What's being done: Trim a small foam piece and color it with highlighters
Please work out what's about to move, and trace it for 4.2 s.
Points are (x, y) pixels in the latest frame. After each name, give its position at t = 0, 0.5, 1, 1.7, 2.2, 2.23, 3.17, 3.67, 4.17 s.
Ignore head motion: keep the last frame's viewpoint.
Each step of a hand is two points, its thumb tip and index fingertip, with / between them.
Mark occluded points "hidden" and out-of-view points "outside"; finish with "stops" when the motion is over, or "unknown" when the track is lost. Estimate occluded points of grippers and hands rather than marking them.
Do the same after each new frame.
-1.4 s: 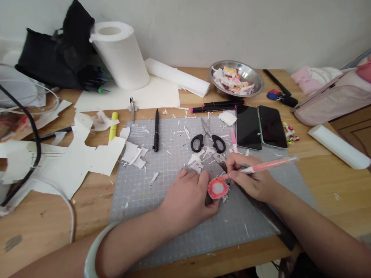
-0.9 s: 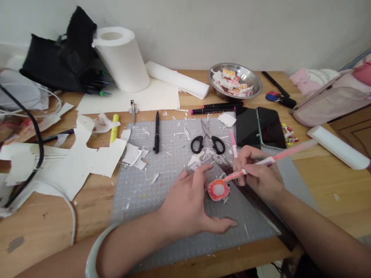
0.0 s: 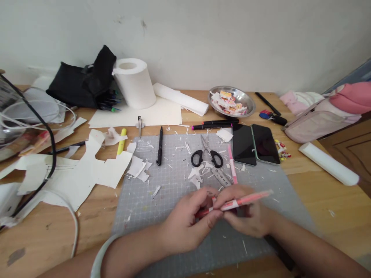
peach-pink highlighter: (237, 203) (230, 192) (229, 181) (230, 220) (182, 170) (178, 169) (177, 165) stops
yellow highlighter: (121, 144) (121, 144) (121, 144) (121, 144) (121, 144) (121, 144) (121, 144) (120, 146) (118, 129)
slim pink craft knife pen: (232, 164) (232, 164) (232, 164) (232, 164) (232, 164) (232, 164) (239, 179) (235, 176) hidden
left hand: (221, 214)/(220, 212) (220, 199)/(204, 218) (218, 190)/(209, 203) (221, 212)/(213, 238) (176, 188)/(176, 188) (169, 187)/(172, 184) (136, 174)/(126, 163) (117, 162)/(108, 158) (98, 139)/(113, 150)
right hand: (226, 215)/(220, 214) (239, 190)/(227, 195) (234, 179)/(228, 180) (224, 240)/(231, 247) (236, 161)/(245, 145) (236, 160)/(245, 144) (242, 179)/(237, 174) (236, 177)/(232, 171) (234, 192)/(227, 180)

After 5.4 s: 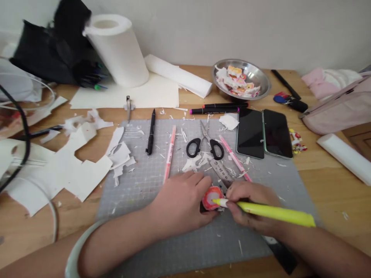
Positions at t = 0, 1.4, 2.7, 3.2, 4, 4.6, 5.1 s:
yellow highlighter: (265, 211) (264, 213) (267, 218) (259, 225) (263, 209) (266, 213) (265, 225)
right hand: (226, 201)/(231, 204) (227, 201)/(230, 207) (227, 206)/(229, 209) (226, 211)/(228, 214) (228, 201)/(231, 207) (229, 202)/(234, 209) (230, 204)/(234, 213)

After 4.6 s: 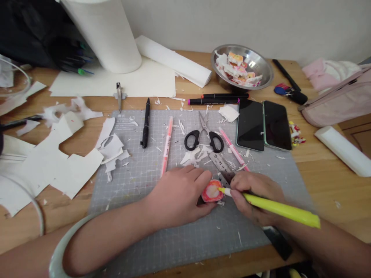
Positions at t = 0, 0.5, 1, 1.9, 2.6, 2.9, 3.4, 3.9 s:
yellow highlighter: (270, 206) (268, 219) (268, 220) (264, 209) (257, 217) (261, 207) (263, 208) (265, 209)
right hand: (230, 195)/(236, 203) (231, 198)/(235, 206) (232, 198)/(236, 208) (225, 197)/(228, 203) (222, 201)/(222, 203) (222, 197)/(223, 200) (225, 196)/(226, 202) (226, 197)/(227, 202)

